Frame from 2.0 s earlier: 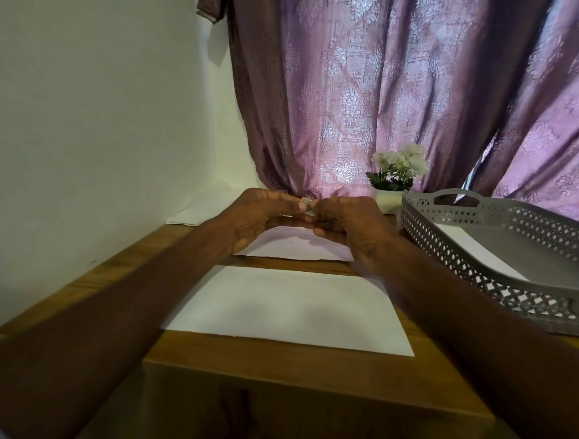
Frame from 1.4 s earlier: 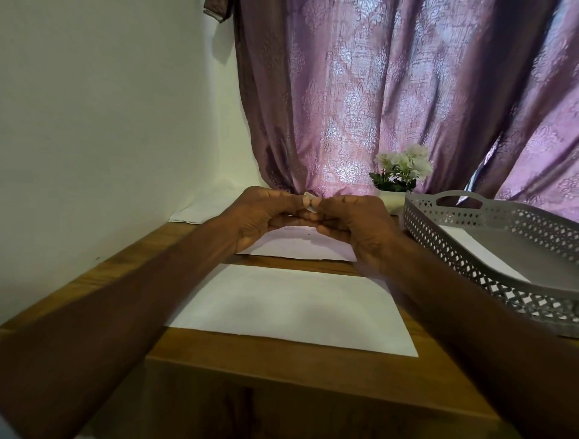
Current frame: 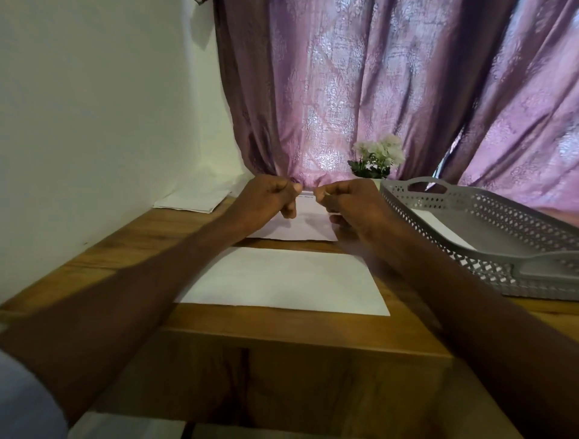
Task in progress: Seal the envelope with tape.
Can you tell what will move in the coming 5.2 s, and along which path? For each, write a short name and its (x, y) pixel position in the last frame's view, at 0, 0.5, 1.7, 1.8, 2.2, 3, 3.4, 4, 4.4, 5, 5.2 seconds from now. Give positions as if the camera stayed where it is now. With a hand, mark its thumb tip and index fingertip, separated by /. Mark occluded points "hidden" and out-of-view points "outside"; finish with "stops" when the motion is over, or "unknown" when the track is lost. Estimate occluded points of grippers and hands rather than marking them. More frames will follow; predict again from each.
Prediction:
small piece of printed tape: (316, 194) (361, 253) (361, 285) (360, 285) (361, 286) (363, 298) (369, 299) stops
left hand: (297, 187)/(295, 207) (325, 210)/(316, 213) (356, 274)/(351, 265) (355, 274)/(349, 264) (354, 273)/(347, 261) (365, 286)/(347, 268) (363, 279)/(347, 267) (358, 280)/(345, 266) stops
right hand: (317, 195)/(316, 195) (357, 252)/(355, 246) (369, 304)/(365, 288) (368, 304)/(365, 288) (368, 305)/(359, 282) (355, 298)/(380, 286) (368, 279)/(387, 284) (370, 283)/(384, 281) (360, 287)/(385, 284) (361, 316)/(377, 297) (356, 293)/(377, 293)

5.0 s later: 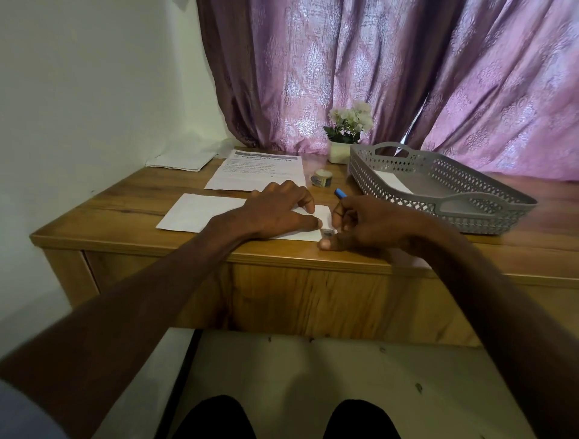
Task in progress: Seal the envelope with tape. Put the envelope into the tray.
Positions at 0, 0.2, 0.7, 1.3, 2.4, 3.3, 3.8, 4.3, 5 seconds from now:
small piece of printed tape: (327, 234) (328, 236) (329, 234) (329, 234) hidden (334, 217) (394, 145) hidden hidden
white envelope with stamp: (251, 217) (251, 217) (251, 217) (251, 217) (254, 217) (281, 147) (379, 59) (413, 157) (393, 186)
left hand: (321, 219)/(312, 211) (319, 219)/(312, 210) (323, 221)/(313, 211) (324, 220)/(311, 212) (196, 195)/(172, 212) (207, 92)/(197, 75) outside (359, 101)/(359, 101) (362, 149)/(361, 152)
right hand: (318, 241)/(333, 231) (317, 228)/(334, 229) (327, 217)/(340, 224) (320, 222)/(337, 225) (316, 212)/(329, 222) (314, 130)/(312, 132) (408, 56)/(411, 54) (442, 162)/(443, 163) (412, 196)/(418, 191)

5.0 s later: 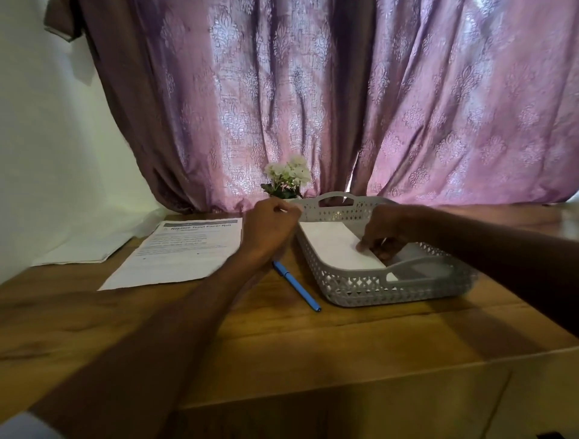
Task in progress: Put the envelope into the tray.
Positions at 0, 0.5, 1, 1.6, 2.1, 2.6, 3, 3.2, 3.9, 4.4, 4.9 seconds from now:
printed sheet of paper: (184, 250) (184, 250) (184, 250) (184, 250) (184, 250) (184, 250) (179, 258) (177, 264) (173, 271) (175, 272) (172, 265)
left hand: (296, 209)/(296, 212) (302, 217)/(299, 220) (279, 198)/(280, 212) (136, 231)/(125, 230) (157, 248)/(133, 245) (155, 251)/(135, 248) (156, 248)/(150, 255) (151, 242)/(138, 252) (144, 235)/(127, 227) (154, 242)/(133, 252) (145, 230)/(121, 225)
right hand: (362, 252)/(368, 246) (349, 263)/(356, 250) (321, 203)/(324, 197) (167, 243)/(186, 241) (227, 228)/(221, 217) (256, 239)/(261, 232) (203, 243)/(200, 243) (195, 256)/(202, 259) (183, 258)/(198, 266) (181, 264)/(195, 264) (187, 259)/(197, 266)

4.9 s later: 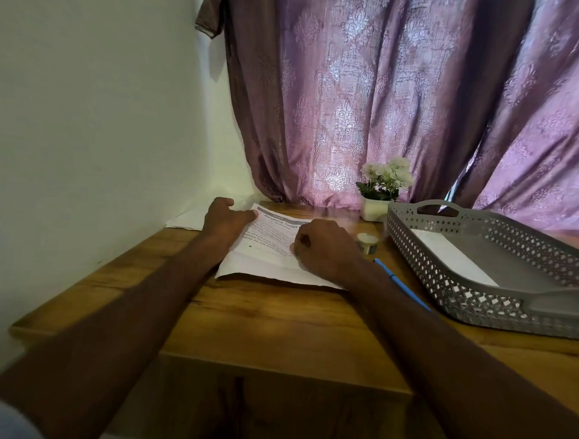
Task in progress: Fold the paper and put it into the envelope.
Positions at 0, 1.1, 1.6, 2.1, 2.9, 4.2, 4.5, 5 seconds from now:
left hand: (257, 211)/(235, 203) (231, 194)/(235, 204) (230, 194)/(240, 207) (249, 208)/(251, 203) (237, 206)/(242, 201) (250, 212)/(246, 207) (244, 217)/(245, 207) (227, 202)/(242, 203)
right hand: (292, 243)/(300, 251) (331, 202)/(330, 199) (332, 199)/(328, 197) (333, 206)/(330, 200) (342, 205)/(329, 192) (320, 213)/(326, 205) (324, 222)/(324, 205) (323, 208)/(327, 204)

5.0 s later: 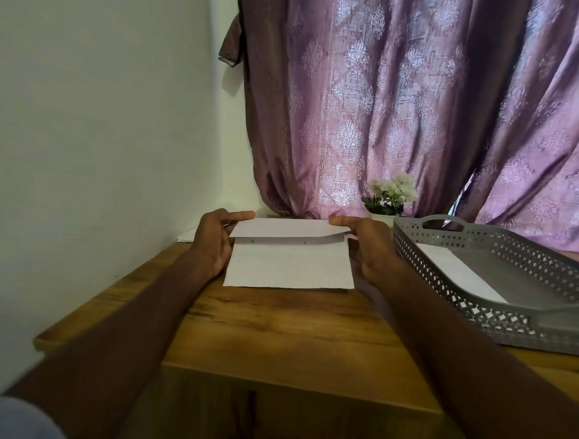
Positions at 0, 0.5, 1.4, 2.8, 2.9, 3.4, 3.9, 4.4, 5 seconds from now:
printed sheet of paper: (290, 252) (292, 249) (300, 249) (294, 256) (289, 268) (285, 276) (274, 276) (309, 260) (305, 263)
white envelope with yellow strip: (188, 234) (188, 234) (188, 234) (188, 234) (188, 234) (188, 234) (188, 234) (188, 234) (200, 230)
left hand: (238, 217)/(252, 218) (243, 210)/(245, 215) (267, 224)/(265, 226) (248, 220)/(245, 224) (257, 220)/(251, 220) (282, 265)/(275, 249) (249, 273)/(237, 256) (248, 270)/(232, 278) (186, 248)/(191, 229)
right hand: (331, 223)/(334, 219) (336, 227)/(332, 219) (336, 214)/(341, 212) (340, 234)/(330, 219) (329, 241)/(320, 229) (286, 262)/(284, 250) (291, 260)/(287, 245) (283, 260)/(299, 257) (282, 242)/(289, 233)

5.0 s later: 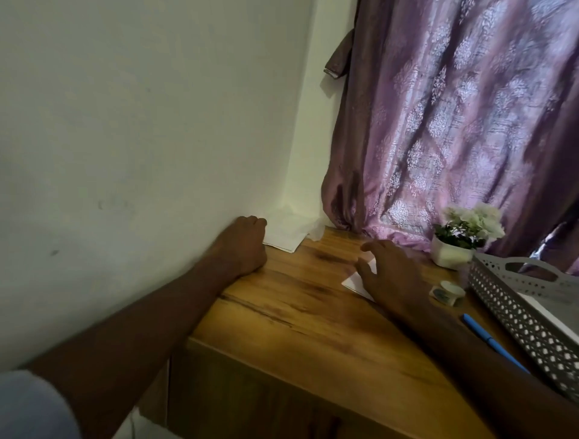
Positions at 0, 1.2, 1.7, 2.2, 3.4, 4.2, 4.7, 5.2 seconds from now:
printed sheet of paper: (364, 278) (364, 278) (364, 278) (364, 278) (372, 277) (376, 275) (398, 228) (398, 215)
white envelope with yellow strip: (283, 231) (321, 217) (333, 245) (343, 270) (306, 287) (307, 287) (310, 290) (327, 301)
left hand: (255, 245)/(261, 227) (267, 196)/(271, 212) (327, 196)/(327, 216) (362, 230)/(365, 232) (321, 222)/(313, 226) (322, 224)/(314, 229) (325, 227)/(323, 235) (358, 255)/(356, 240)
right hand: (356, 257)/(360, 249) (366, 207)/(365, 195) unknown

